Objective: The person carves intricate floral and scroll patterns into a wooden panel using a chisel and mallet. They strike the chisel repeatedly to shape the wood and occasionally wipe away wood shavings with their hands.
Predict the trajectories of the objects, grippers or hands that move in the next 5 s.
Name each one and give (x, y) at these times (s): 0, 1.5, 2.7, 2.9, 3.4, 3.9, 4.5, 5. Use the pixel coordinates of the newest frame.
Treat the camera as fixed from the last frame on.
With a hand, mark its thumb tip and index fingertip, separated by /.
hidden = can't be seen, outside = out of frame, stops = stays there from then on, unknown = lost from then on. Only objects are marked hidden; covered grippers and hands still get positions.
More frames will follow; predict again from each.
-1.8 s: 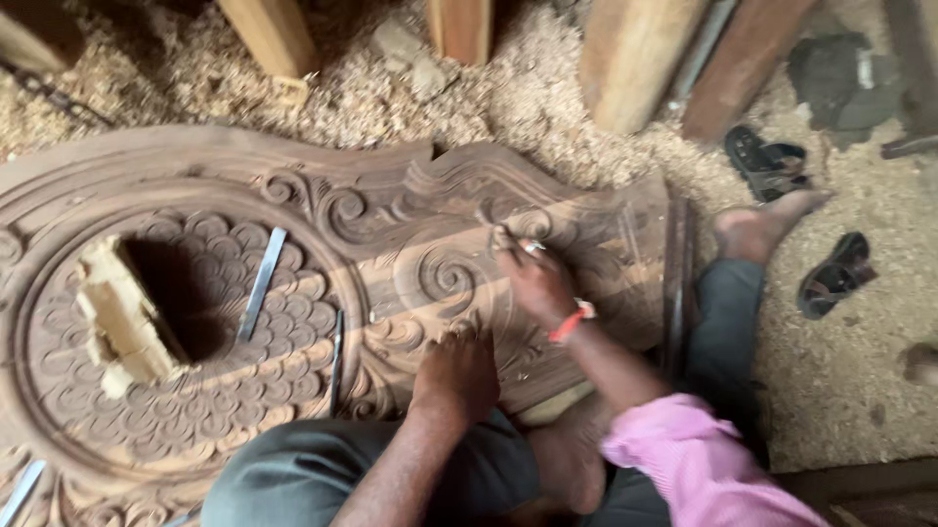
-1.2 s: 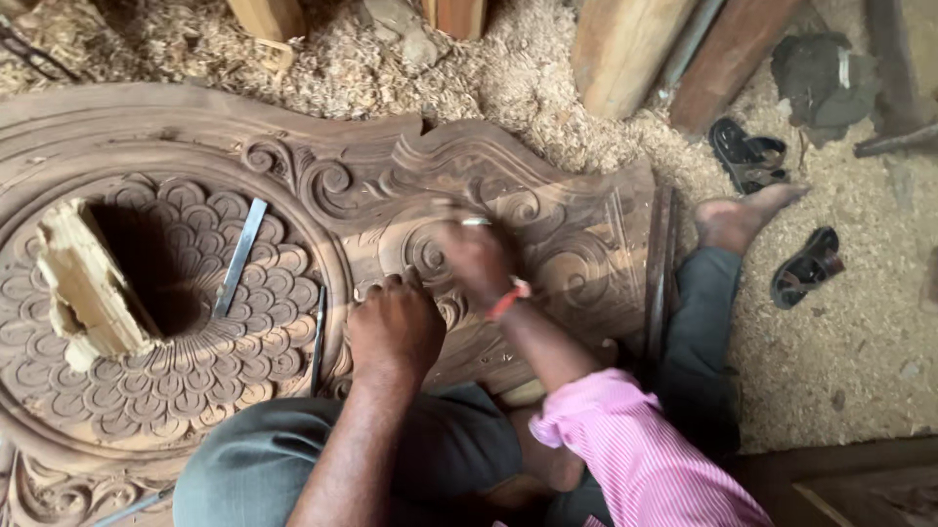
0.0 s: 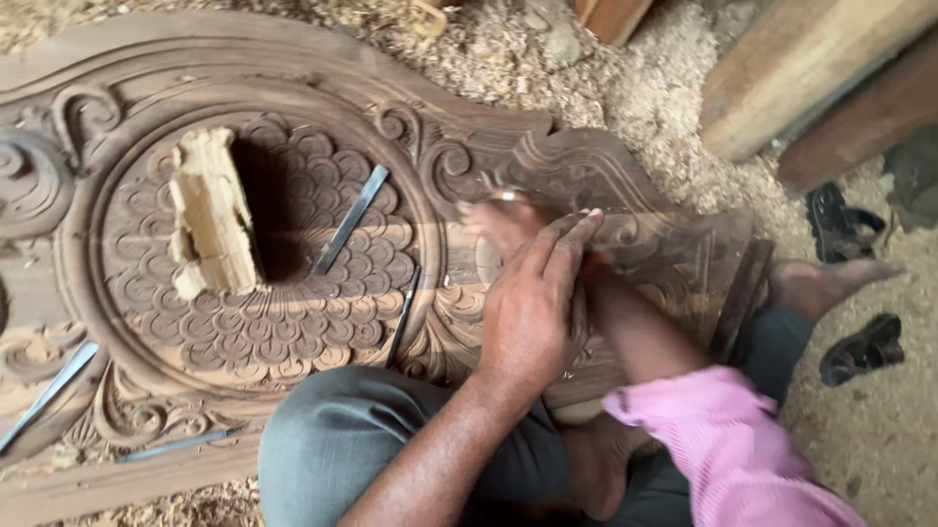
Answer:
small folded piece of sandpaper: (467, 214) (601, 453) (538, 274) (500, 206) (529, 197) (472, 188) (468, 196) (478, 211)
left hand: (572, 276)/(581, 208) (607, 467)/(596, 453) (703, 380)/(760, 330) (685, 338)/(739, 283) (655, 294)/(677, 247) (668, 281)/(679, 236) (664, 268)/(677, 228) (669, 274)/(682, 229)
right hand: (478, 221)/(470, 206) (617, 465)/(603, 432) (540, 276)/(542, 252) (511, 217)/(510, 205) (534, 197)/(531, 192) (478, 200)/(485, 189) (461, 192)/(476, 180) (472, 203)/(477, 194)

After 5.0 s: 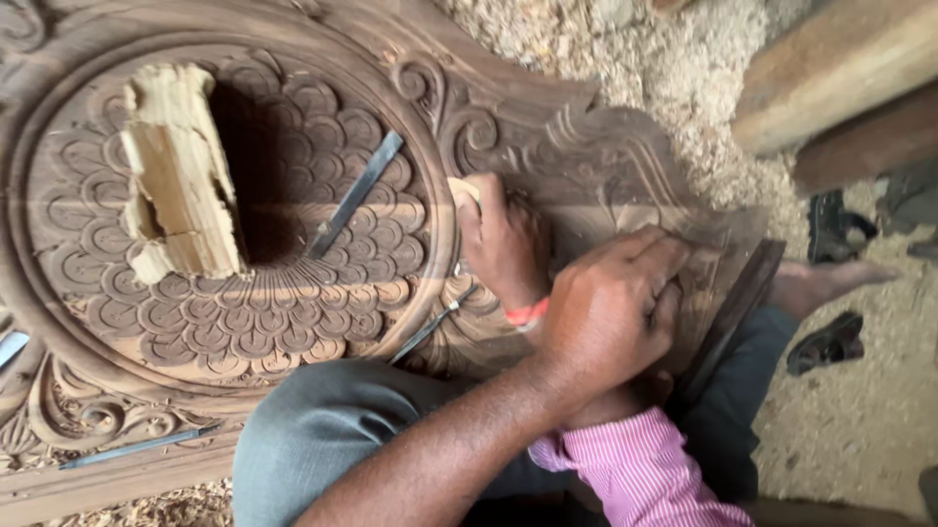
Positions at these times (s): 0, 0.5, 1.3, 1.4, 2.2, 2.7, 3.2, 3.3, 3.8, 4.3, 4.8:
small folded piece of sandpaper: (463, 190) (463, 206) (472, 202) (455, 169) (482, 117) (516, 157) (546, 193) (552, 200) (544, 214) (587, 223) (596, 231)
left hand: (661, 291)/(682, 249) (674, 310)/(708, 280) (686, 319)/(726, 304) (679, 315)/(713, 301) (657, 288)/(700, 268) (598, 199)/(618, 173) (278, 97)/(241, 46) (223, 93)/(177, 45) (259, 109)/(221, 49) (310, 104)/(294, 42) (338, 106)/(332, 53)
right hand: (457, 181)/(464, 172) (483, 236)/(490, 226) (495, 181)/(500, 176) (494, 173)/(499, 169) (472, 128)/(477, 130) (535, 177)/(537, 164) (572, 217)/(574, 202) (558, 216)/(557, 200) (531, 225)/(525, 207) (574, 229)/(576, 218) (597, 228)/(593, 208)

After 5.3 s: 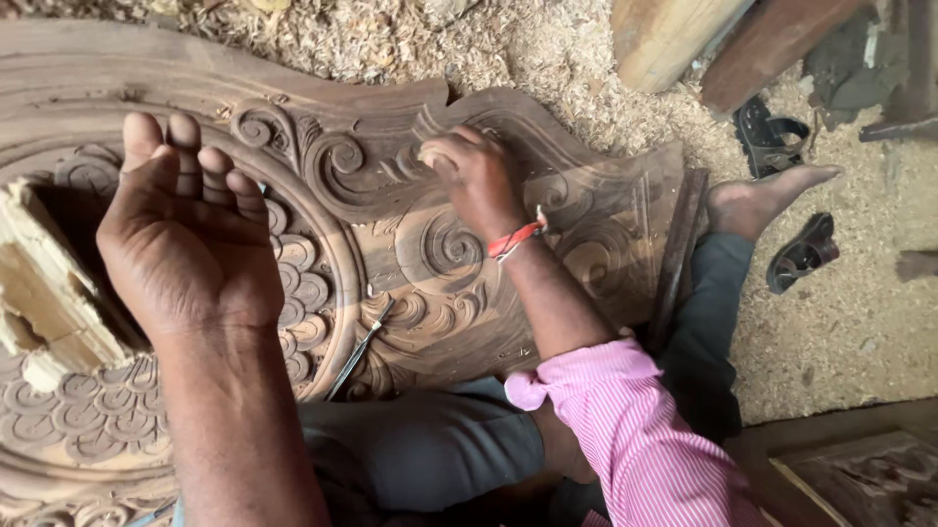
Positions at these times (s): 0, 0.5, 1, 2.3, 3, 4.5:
small folded piece of sandpaper: (434, 152) (429, 147) (430, 149) (439, 167) (561, 348) (511, 270)
left hand: (149, 148)/(136, 96) (151, 155)/(141, 105) (152, 154)/(138, 103) (165, 151)/(153, 98) (570, 347)/(553, 334) (458, 313)/(445, 285)
right hand: (436, 162)/(430, 151) (431, 160)/(426, 152) (434, 159)/(431, 150) (452, 175)/(444, 161) (574, 348)/(561, 336) (503, 297)/(515, 268)

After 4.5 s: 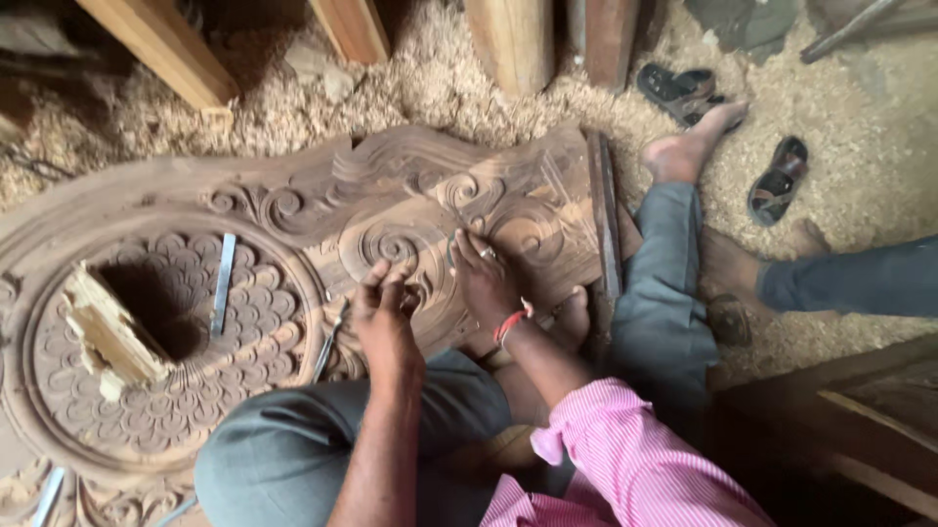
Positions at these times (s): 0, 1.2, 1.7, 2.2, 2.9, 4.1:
left hand: (394, 279)/(385, 265) (308, 265)/(296, 248) (310, 266)/(302, 248) (321, 266)/(310, 251) (455, 293)/(454, 292) (355, 281)/(341, 280)
right hand: (456, 273)/(456, 246) (458, 283)/(446, 256) (466, 265)/(439, 242) (454, 255)/(435, 230) (482, 304)/(468, 295) (549, 274)/(550, 277)

